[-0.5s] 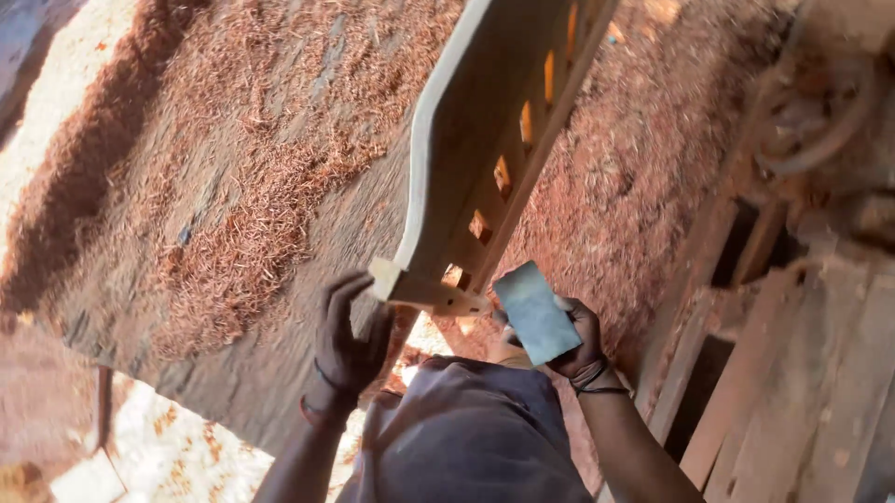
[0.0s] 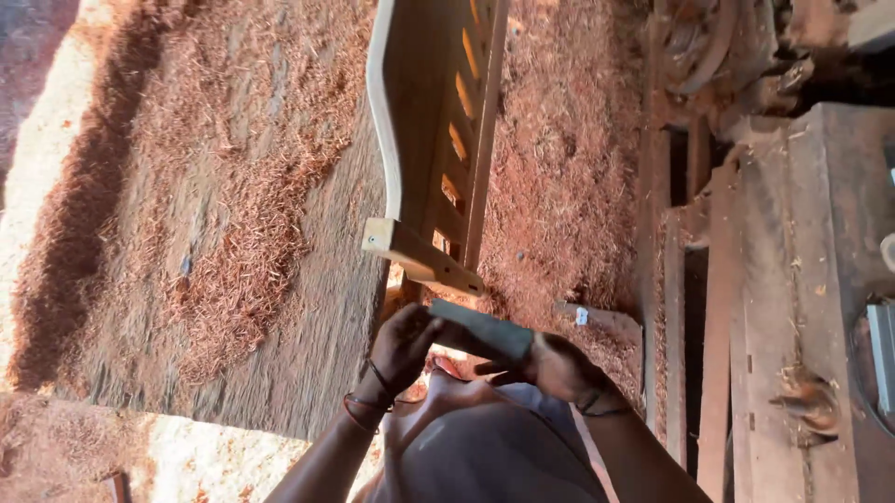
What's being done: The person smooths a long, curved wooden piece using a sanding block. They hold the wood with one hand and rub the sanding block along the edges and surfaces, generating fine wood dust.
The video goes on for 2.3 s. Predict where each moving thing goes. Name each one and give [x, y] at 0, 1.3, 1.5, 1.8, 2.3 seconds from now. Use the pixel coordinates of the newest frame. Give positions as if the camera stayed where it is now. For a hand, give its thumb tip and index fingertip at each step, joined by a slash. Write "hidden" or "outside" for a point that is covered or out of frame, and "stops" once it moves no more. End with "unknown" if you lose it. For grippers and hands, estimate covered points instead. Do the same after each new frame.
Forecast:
gray-green rectangular sanding block: [480, 331] [426, 255] [418, 244] [430, 90] [443, 124]
left hand: [445, 328]/[441, 325] [410, 436]/[390, 416] [436, 437]/[413, 411] [418, 435]/[397, 415] [424, 427]/[402, 405]
right hand: [535, 340]/[482, 339] [679, 101]/[652, 134] [446, 235]/[453, 227] [571, 100]/[537, 85] [529, 105]/[524, 106]

